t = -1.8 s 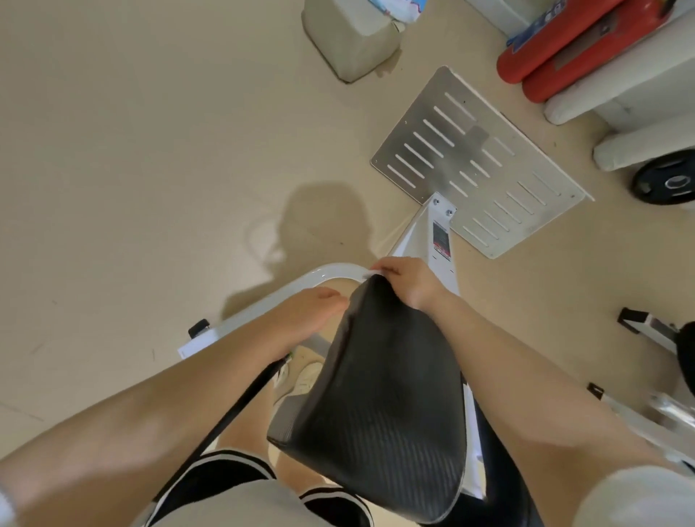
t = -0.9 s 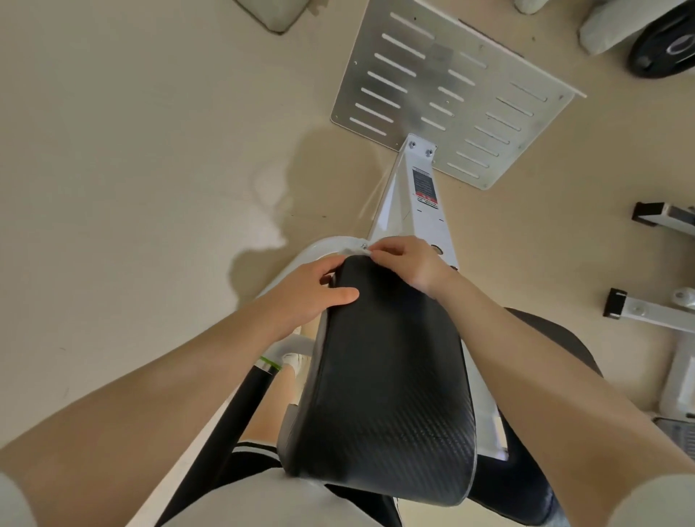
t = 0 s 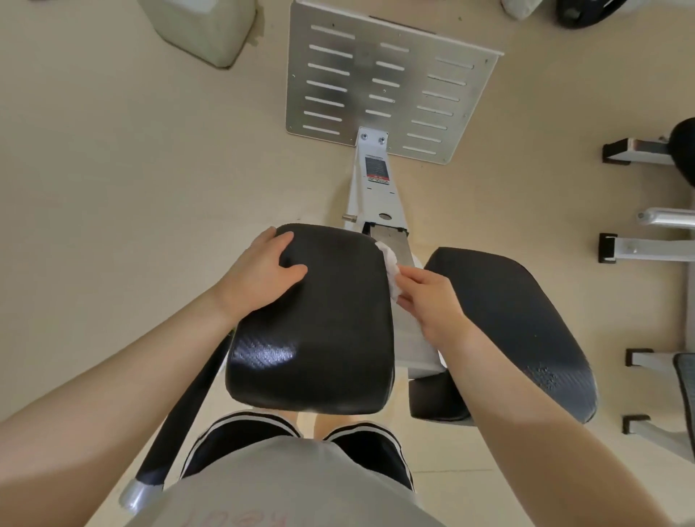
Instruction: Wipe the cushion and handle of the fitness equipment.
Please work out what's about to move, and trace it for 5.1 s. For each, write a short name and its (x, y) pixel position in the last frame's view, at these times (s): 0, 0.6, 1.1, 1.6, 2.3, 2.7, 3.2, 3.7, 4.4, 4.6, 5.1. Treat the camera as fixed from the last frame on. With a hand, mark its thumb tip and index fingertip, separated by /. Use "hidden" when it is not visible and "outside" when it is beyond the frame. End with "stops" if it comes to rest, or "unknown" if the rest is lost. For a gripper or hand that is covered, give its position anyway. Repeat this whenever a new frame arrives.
white wet wipe: (390, 267) (392, 284) (397, 336) (363, 414) (262, 450) outside outside (168, 393) (160, 423) (180, 380) (168, 397)
left hand: (305, 258)/(295, 231) (290, 333)/(244, 305) (241, 371)/(256, 344) (224, 414)/(247, 385) (205, 449)/(236, 421) outside outside/(171, 526) (106, 410)/(126, 403) (126, 461)/(166, 421) (125, 460)/(161, 425) (127, 450)/(166, 427)
right hand: (398, 275)/(394, 266) (396, 300)/(379, 291) (405, 369)/(397, 344) (372, 414)/(368, 393) (272, 453)/(264, 450) outside outside (182, 395)/(170, 378) (169, 434)/(162, 418) (184, 384)/(189, 389) (181, 407)/(171, 393)

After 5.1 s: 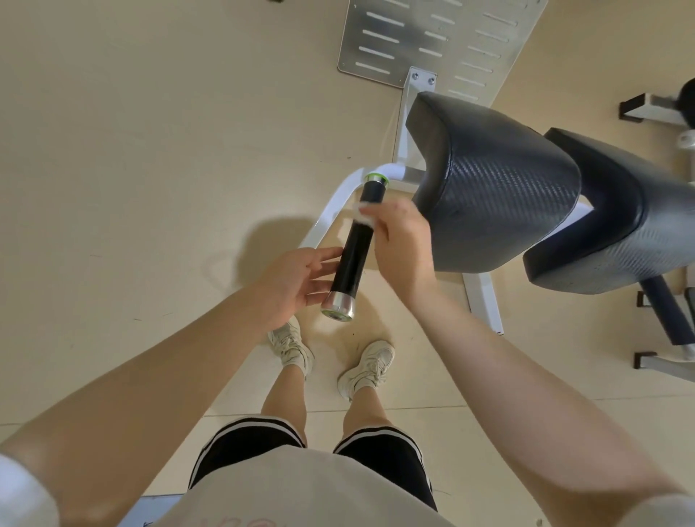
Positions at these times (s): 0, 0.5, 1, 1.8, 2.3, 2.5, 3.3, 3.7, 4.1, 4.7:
white wet wipe: (364, 214) (352, 289) (617, 260) outside (607, 122) (566, 134) (568, 130) (571, 144) (602, 145) (617, 151)
left hand: (320, 269)/(348, 255) (297, 230)/(316, 218) (603, 254)/(622, 256) outside (596, 137)/(585, 130) (592, 151)/(578, 151) (591, 150)/(570, 146) (595, 145)/(586, 141) (594, 145)/(578, 137) (601, 141)/(616, 142)
right hand: (380, 221)/(365, 213) (360, 269)/(333, 277) (635, 245)/(637, 238) outside (607, 119)/(615, 111) (579, 125)/(560, 124) (577, 123)/(565, 125) (579, 135)/(564, 139) (612, 139)/(601, 146) (625, 142)/(613, 150)

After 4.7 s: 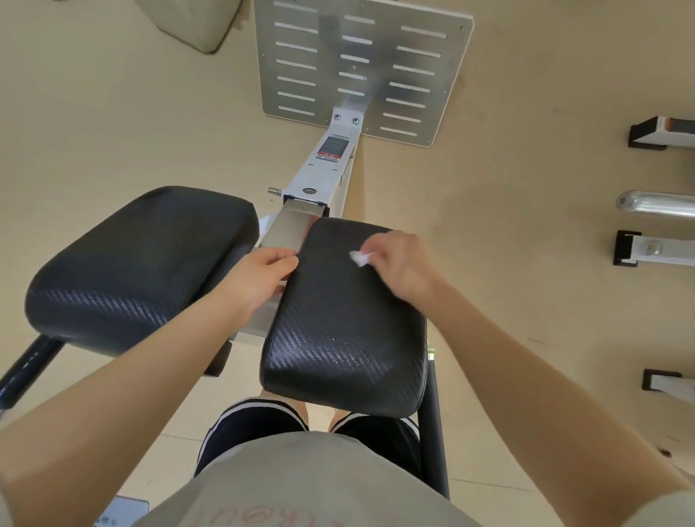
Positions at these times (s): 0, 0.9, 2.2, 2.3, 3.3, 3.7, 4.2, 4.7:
white wet wipe: (361, 258) (327, 248) (344, 295) (325, 332) (410, 255) (404, 307) (361, 344) (352, 358)
left hand: (297, 256)/(310, 259) (263, 256)/(294, 277) (301, 353)/(297, 266) (302, 354)/(300, 265) (352, 374)/(352, 288) (352, 370)/(350, 285) (298, 340)/(299, 295) (273, 343)/(284, 305)
right hand: (364, 248)/(363, 253) (341, 243)/(327, 242) (358, 289)/(348, 289) (343, 327)/(330, 326) (417, 254)/(408, 256) (415, 306)/(398, 309) (379, 350)/(369, 334) (366, 375)/(364, 352)

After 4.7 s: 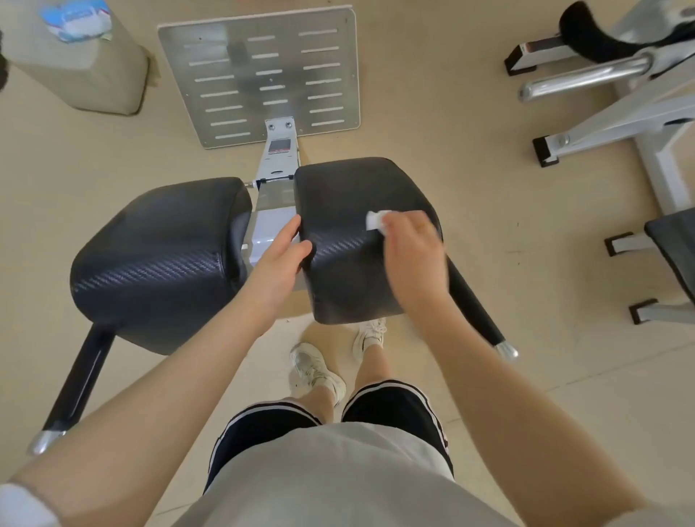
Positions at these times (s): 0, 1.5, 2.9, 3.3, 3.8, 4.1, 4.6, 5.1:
white wet wipe: (377, 221) (323, 280) (339, 289) (336, 282) (385, 291) (418, 235) (349, 236) (358, 250)
left hand: (310, 235)/(304, 212) (291, 259)/(297, 267) (314, 259)/(326, 269) (324, 273)/(328, 259) (341, 312)/(365, 297) (309, 264)/(300, 226) (282, 266)/(307, 247) (286, 292)/(313, 266)
right hand: (394, 223)/(383, 214) (348, 282)/(345, 279) (343, 276)/(346, 261) (347, 292)/(356, 266) (391, 281)/(374, 277) (420, 245)/(412, 228) (350, 262)/(342, 233) (376, 276)/(357, 250)

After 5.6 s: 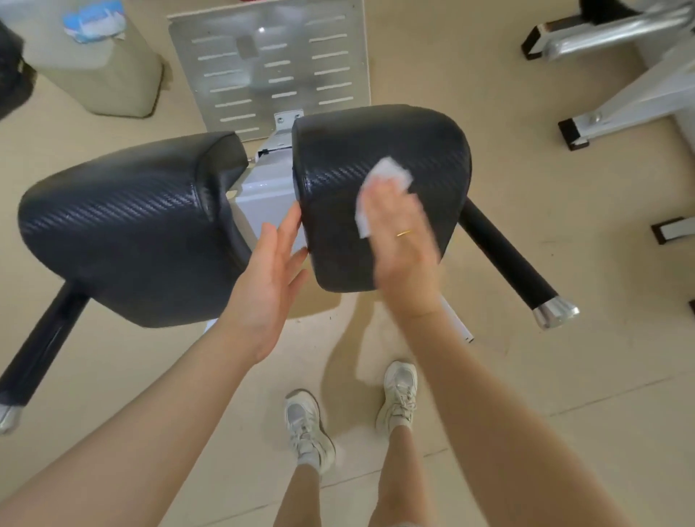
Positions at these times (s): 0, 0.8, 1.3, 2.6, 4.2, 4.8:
white wet wipe: (380, 190) (400, 210) (345, 242) (434, 280) (385, 237) (429, 237)
left hand: (274, 218)/(307, 195) (285, 240)/(303, 207) (298, 255)/(308, 218) (312, 243)/(304, 214) (296, 243)/(310, 217) (318, 268)/(311, 240)
right hand: (384, 209)/(379, 187) (402, 231)/(390, 204) (355, 258)/(339, 230) (458, 275)/(452, 255) (389, 251)/(382, 238) (427, 237)/(421, 235)

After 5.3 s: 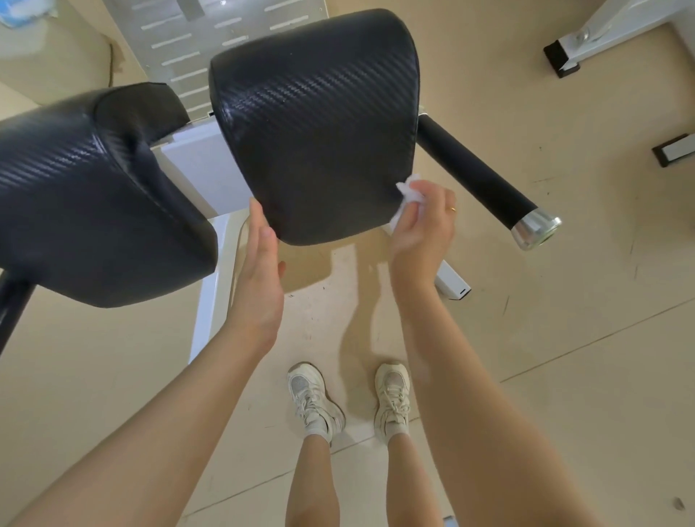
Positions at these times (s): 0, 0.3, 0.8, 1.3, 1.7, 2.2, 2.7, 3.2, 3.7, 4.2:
white wet wipe: (406, 198) (316, 251) (347, 232) (272, 120) (196, 35) (213, 67) (217, 63) (231, 73) (237, 60) (232, 56)
left hand: (269, 208)/(256, 183) (264, 210)/(257, 182) (254, 216)/(256, 186) (160, 129)/(217, 135) (205, 86)/(207, 89) (220, 66)/(227, 90) (227, 68)/(220, 85) (223, 48)/(223, 64) (230, 32)/(223, 32) (238, 46)/(233, 50)
right hand: (414, 201)/(405, 192) (333, 260)/(316, 247) (361, 237)/(349, 228) (287, 109)/(273, 92) outside/(177, 28) (199, 46)/(207, 72) (206, 50)/(219, 69) (222, 59)/(234, 74) (242, 53)/(232, 65) (233, 46)/(230, 56)

